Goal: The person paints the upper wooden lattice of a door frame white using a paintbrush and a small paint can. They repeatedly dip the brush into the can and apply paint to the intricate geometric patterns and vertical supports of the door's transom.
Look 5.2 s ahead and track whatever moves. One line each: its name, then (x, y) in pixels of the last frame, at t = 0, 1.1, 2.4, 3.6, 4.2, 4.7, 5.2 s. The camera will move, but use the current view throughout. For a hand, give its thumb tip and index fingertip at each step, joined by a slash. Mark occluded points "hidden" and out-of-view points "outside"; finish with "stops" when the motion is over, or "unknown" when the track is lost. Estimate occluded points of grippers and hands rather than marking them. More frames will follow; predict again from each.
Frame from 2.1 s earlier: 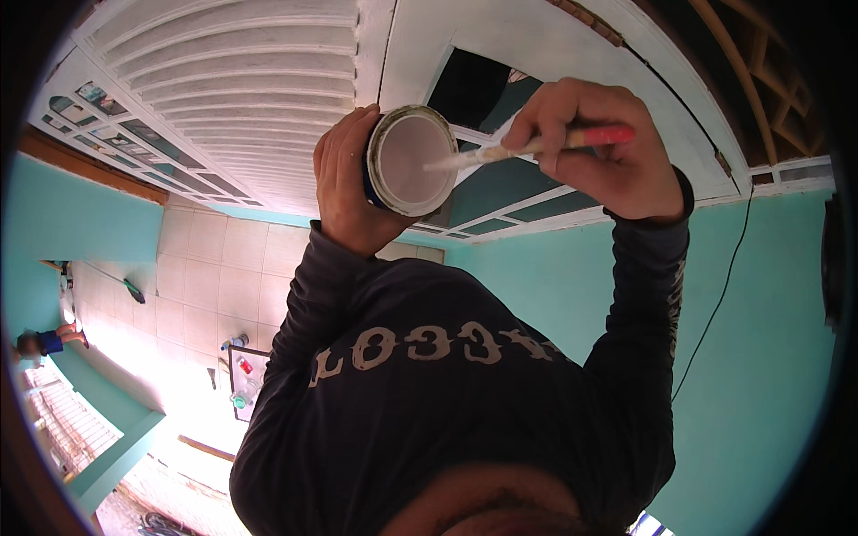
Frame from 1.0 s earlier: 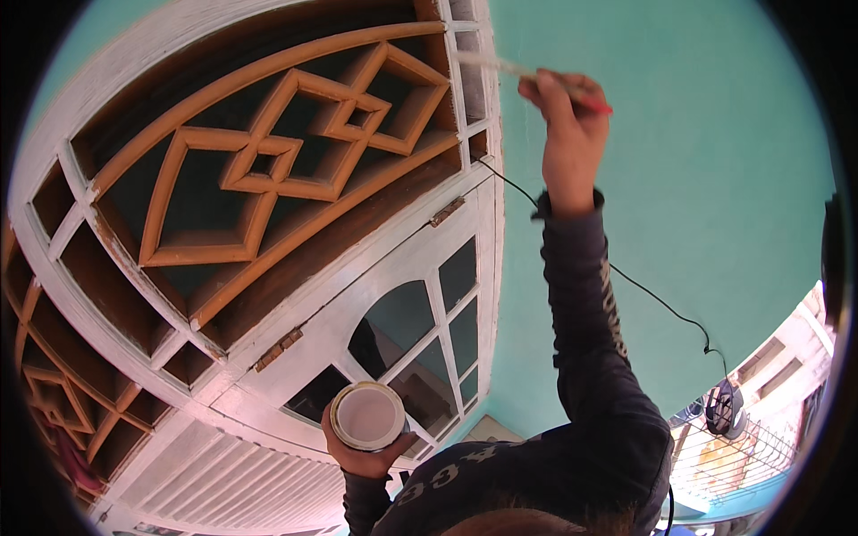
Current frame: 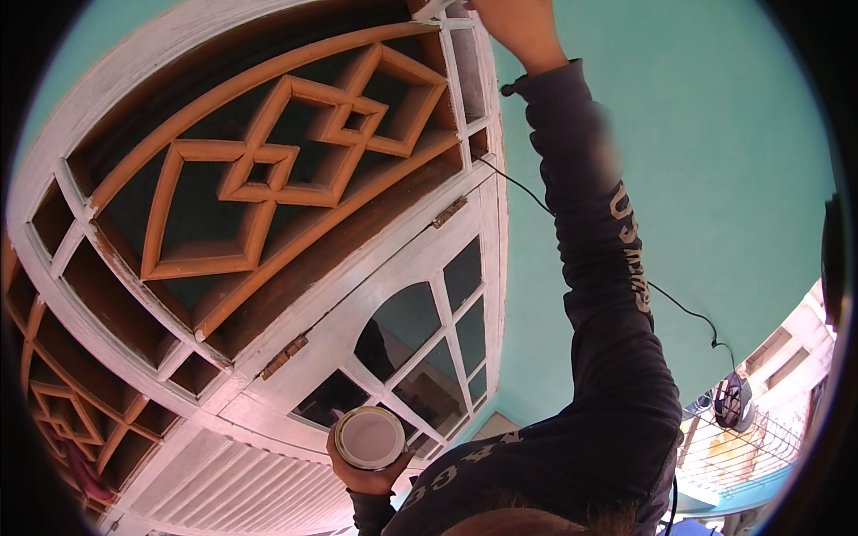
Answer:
paintbrush with red-tipped handle: (445, 4) outside (486, 69) (494, 43) (483, 65) (483, 60) (477, 53)
left hand: (409, 453)/(337, 419) (407, 459)/(339, 426) (408, 469)/(340, 438) (416, 468)/(339, 433) (413, 467)/(346, 436) (410, 468)/(343, 438) (411, 463)/(335, 425)
right hand: outside outside (473, 61)/(489, 64) (493, 48)/(508, 39) (466, 57)/(486, 59) (472, 58)/(489, 57) (477, 55)/(493, 58)

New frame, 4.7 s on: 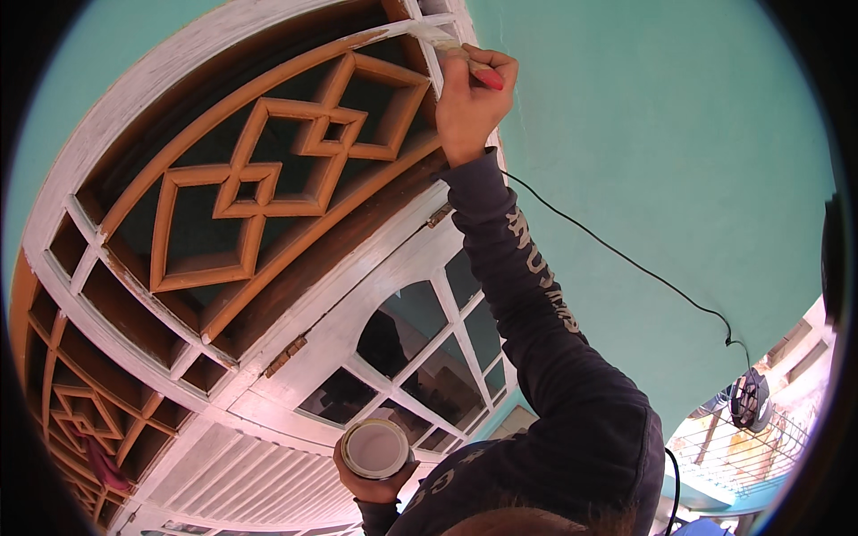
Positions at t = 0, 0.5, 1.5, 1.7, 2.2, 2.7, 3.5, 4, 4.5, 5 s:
small blue paint can: (377, 449) (368, 440) (315, 426) (319, 425) (335, 418) stops
paintbrush with red-tipped handle: (459, 56) (452, 50) (447, 53) (455, 60) (412, 66) (432, 68) (405, 57) (384, 71) (450, 45) (348, 5)
left hand: (413, 463)/(348, 434) (411, 459)/(338, 421) (342, 443)/(274, 404) (348, 442)/(273, 401) (367, 436)/(286, 392) (368, 436)/(292, 394) (369, 434)/(282, 391) (371, 436)/(288, 392) stops
right hand: (446, 55)/(465, 52) (451, 51)/(469, 52) (441, 53)/(457, 51) (446, 53)/(466, 53) (408, 68)/(429, 64) (428, 68)/(452, 66) (398, 60)/(415, 55) (380, 73)/(398, 70) (441, 35)/(461, 40) outside

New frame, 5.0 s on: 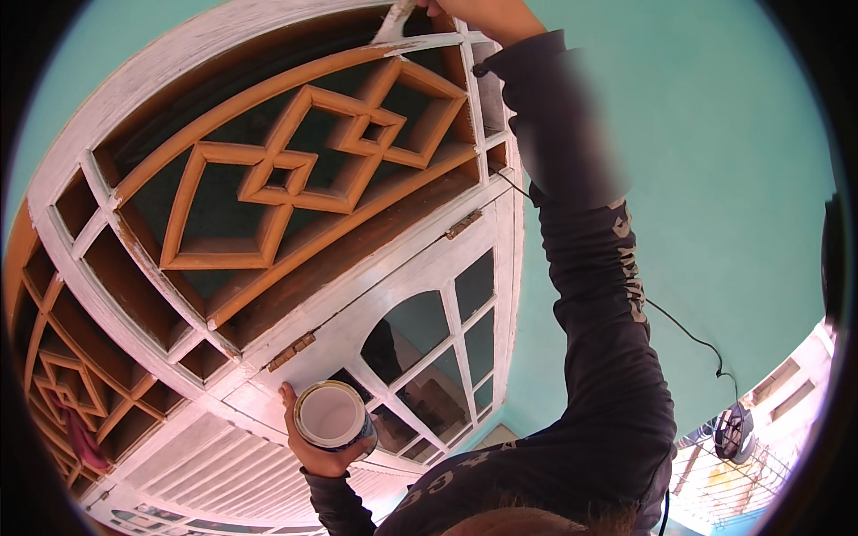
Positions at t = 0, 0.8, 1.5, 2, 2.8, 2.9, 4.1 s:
paintbrush with red-tipped handle: (406, 7) (358, 12) (364, 5) (410, 13) outside outside (441, 81)
left hand: (373, 440)/(286, 386) (369, 439)/(295, 388) (371, 440)/(304, 385) (372, 438)/(292, 384) stops
right hand: outside outside outside outside outside outside (417, 89)/(439, 97)

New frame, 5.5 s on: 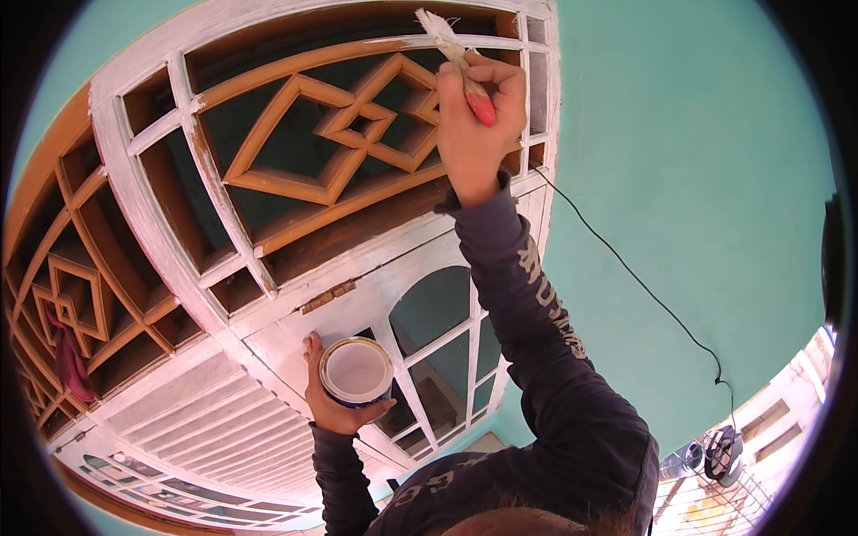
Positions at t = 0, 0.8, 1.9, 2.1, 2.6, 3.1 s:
paintbrush with red-tipped handle: (460, 66) (408, 71) (452, 3) (413, 16) (332, 28) (370, 16)
right hand: (432, 74)/(458, 74) (381, 82)/(408, 85) outside outside (286, 23)/outside (335, 3)/outside

